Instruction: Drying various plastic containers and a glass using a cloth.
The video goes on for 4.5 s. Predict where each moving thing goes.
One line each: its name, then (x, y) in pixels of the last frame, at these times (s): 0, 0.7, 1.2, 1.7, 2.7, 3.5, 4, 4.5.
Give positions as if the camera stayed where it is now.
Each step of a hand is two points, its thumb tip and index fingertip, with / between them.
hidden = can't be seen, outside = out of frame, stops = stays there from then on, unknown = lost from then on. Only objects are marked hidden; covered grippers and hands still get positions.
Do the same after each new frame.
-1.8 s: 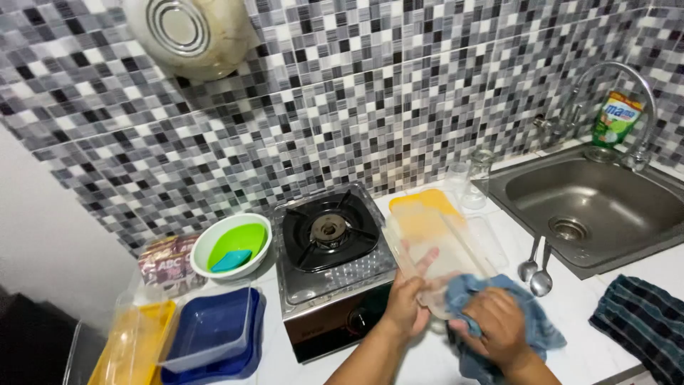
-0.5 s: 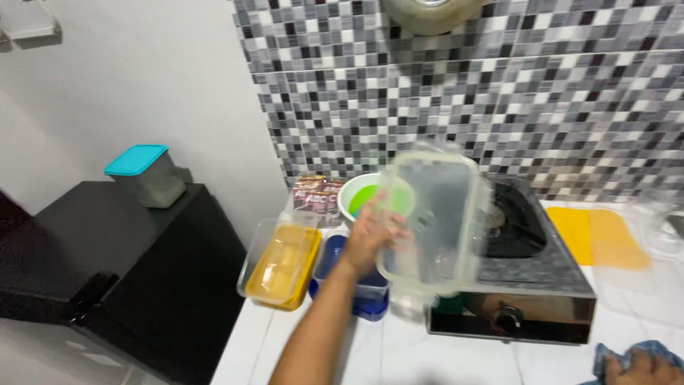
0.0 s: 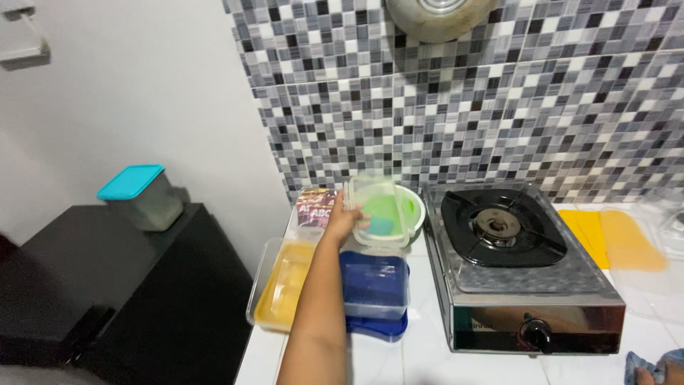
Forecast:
clear lid with clip flaps: (378, 212) (388, 228) (409, 220) stops
wide clear plastic lid: (652, 291) (652, 291) (652, 291) (652, 291) (630, 300) outside outside (632, 297)
left hand: (360, 215)/(346, 188) (396, 210)/(397, 184) (587, 359)/(622, 354) (587, 366)/(623, 366) (643, 376)/(678, 378) (668, 366)/outside (682, 310)/(665, 282) (655, 314)/(658, 272)

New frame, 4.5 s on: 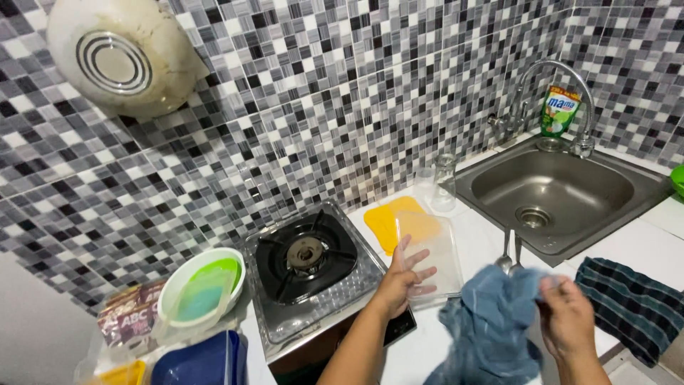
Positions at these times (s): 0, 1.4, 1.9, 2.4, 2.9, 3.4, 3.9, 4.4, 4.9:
wide clear plastic lid: (429, 257) (448, 265) (444, 262) (446, 260) (448, 260) (439, 269) (443, 272) (423, 257) (416, 256)
blue drying cloth: (494, 321) (457, 293) (461, 286) (458, 287) (449, 286) (453, 304) (467, 331) (469, 325) (453, 308)
left hand: (418, 277)/(412, 241) (414, 268)/(431, 250) (401, 264)/(424, 251) (397, 260)/(410, 234) (390, 256)/(421, 237) (400, 268)/(410, 241) (397, 268)/(408, 241) (378, 258)/(390, 229) (379, 261)/(391, 233)
right hand: (548, 280)/(541, 280) (428, 270)/(420, 241) (414, 263)/(412, 249) (415, 269)/(423, 242) (416, 273)/(421, 242) (423, 285)/(432, 258) (417, 290)/(427, 280) (434, 291)/(431, 276) (434, 277)/(440, 250)

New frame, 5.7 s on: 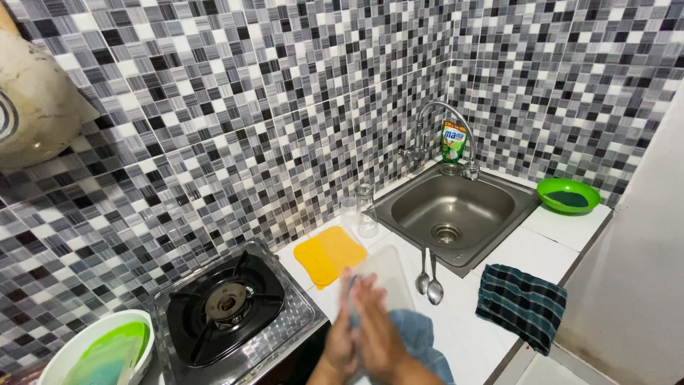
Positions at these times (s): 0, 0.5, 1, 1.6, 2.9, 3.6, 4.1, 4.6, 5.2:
wide clear plastic lid: (379, 291) (372, 272) (357, 276) (361, 279) (375, 299) (372, 291) (394, 305) (377, 318) (378, 320)
blue drying cloth: (411, 342) (404, 341) (415, 344) (414, 340) (413, 358) (408, 359) (398, 358) (416, 361) (415, 371)
left hand: (338, 296)/(350, 271) (332, 299)/(327, 261) (336, 297)/(342, 271) (334, 301)/(351, 274) (323, 315)/(354, 283) (376, 347)/(377, 301) (368, 352)/(379, 340) (364, 314)/(372, 308) (368, 314)/(374, 314)
right hand: (358, 326)/(362, 288) (402, 298)/(409, 277) (428, 275)/(441, 264) (359, 310)/(378, 274) (414, 282)/(422, 272) (390, 301)/(395, 272) (365, 322)/(368, 295) (397, 300)/(407, 290) (384, 322)/(390, 305)

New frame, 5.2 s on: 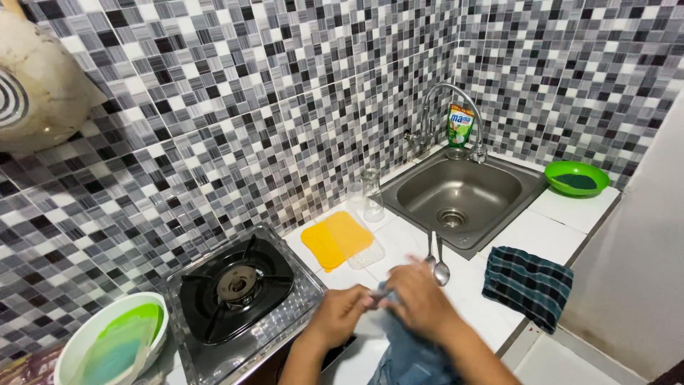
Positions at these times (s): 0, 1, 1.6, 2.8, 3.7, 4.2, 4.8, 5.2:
wide clear plastic lid: (376, 302) (379, 302) (376, 304) (352, 287) (329, 265) (339, 267) (365, 274) (373, 275)
blue drying cloth: (413, 351) (423, 348) (406, 359) (378, 311) (405, 326) (385, 318) (374, 334) (377, 338)
left hand: (366, 295)/(372, 296) (341, 303)/(362, 279) (361, 338)/(356, 276) (338, 310)/(339, 279) (315, 306)/(306, 273) (321, 306)/(325, 275) (347, 320)/(363, 287) (366, 322)/(380, 294)
right hand: (382, 304)/(389, 287) (422, 271)/(421, 269) (395, 264)/(393, 238) (365, 276)/(360, 252) (417, 373)/(439, 335) (401, 285)/(399, 269) (351, 328)/(361, 282) (382, 303)/(389, 265)

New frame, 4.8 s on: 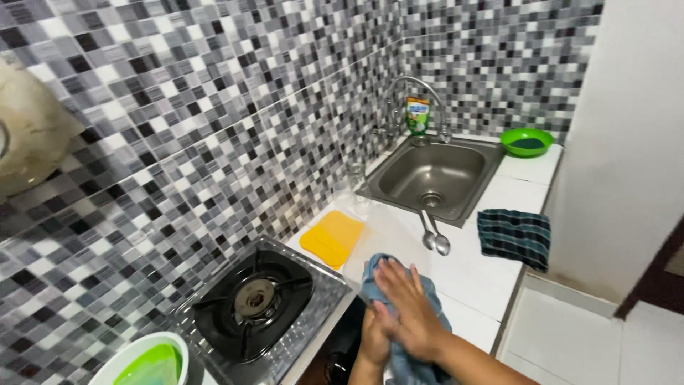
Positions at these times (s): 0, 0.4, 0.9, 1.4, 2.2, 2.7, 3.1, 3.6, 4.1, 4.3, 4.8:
wide clear plastic lid: (385, 257) (390, 257) (404, 256) (367, 257) (388, 264) (410, 259) (402, 247) (382, 256) (420, 269) (414, 277) (404, 287)
blue drying cloth: (406, 310) (407, 315) (432, 315) (415, 312) (421, 313) (416, 324) (435, 315) (414, 312) (420, 315) (434, 319) (445, 299)
left hand: (379, 302)/(383, 271) (395, 302)/(398, 275) (401, 305)/(348, 266) (360, 294)/(330, 260) (371, 296)/(371, 260) (419, 308)/(416, 273) (408, 304)/(376, 254) (374, 309)/(349, 254) (404, 333)/(401, 273) (412, 341)/(413, 281) (373, 319)/(375, 290)
right hand: (386, 308)/(384, 265) (408, 279)/(403, 245) (436, 254)/(429, 255) (427, 279)/(416, 260) (415, 261)/(418, 230) (443, 264)/(412, 261) (443, 258)/(436, 255) (426, 292)/(415, 268) (409, 298)/(405, 265) (422, 245)/(417, 214) (453, 210)/(442, 216)

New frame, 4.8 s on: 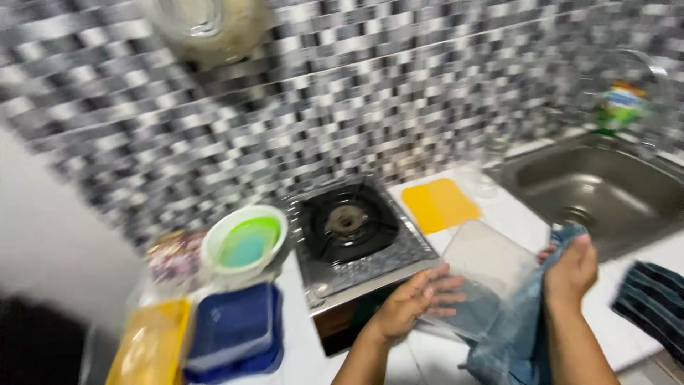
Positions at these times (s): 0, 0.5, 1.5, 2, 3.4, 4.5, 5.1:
wide clear plastic lid: (479, 278) (350, 258) (241, 250) stops
narrow clear plastic lid: (457, 206) (457, 206) (457, 206) (454, 209) (451, 247) (484, 256) (463, 315)
blue drying cloth: (518, 319) (475, 284) (477, 306) (492, 287) (492, 324) (474, 314) (503, 294)
left hand: (432, 289)/(447, 267) (317, 300)/(331, 281) (377, 295)/(395, 270) (399, 294)/(405, 279) (428, 258)/(450, 240) (446, 281)/(475, 284) (435, 315)/(469, 300)
right hand: (584, 235)/(564, 236) (455, 309)/(468, 283) (458, 267)/(473, 263) (445, 251)/(448, 230) (480, 329)/(485, 312) (447, 308)/(462, 279) (487, 259)/(516, 235)

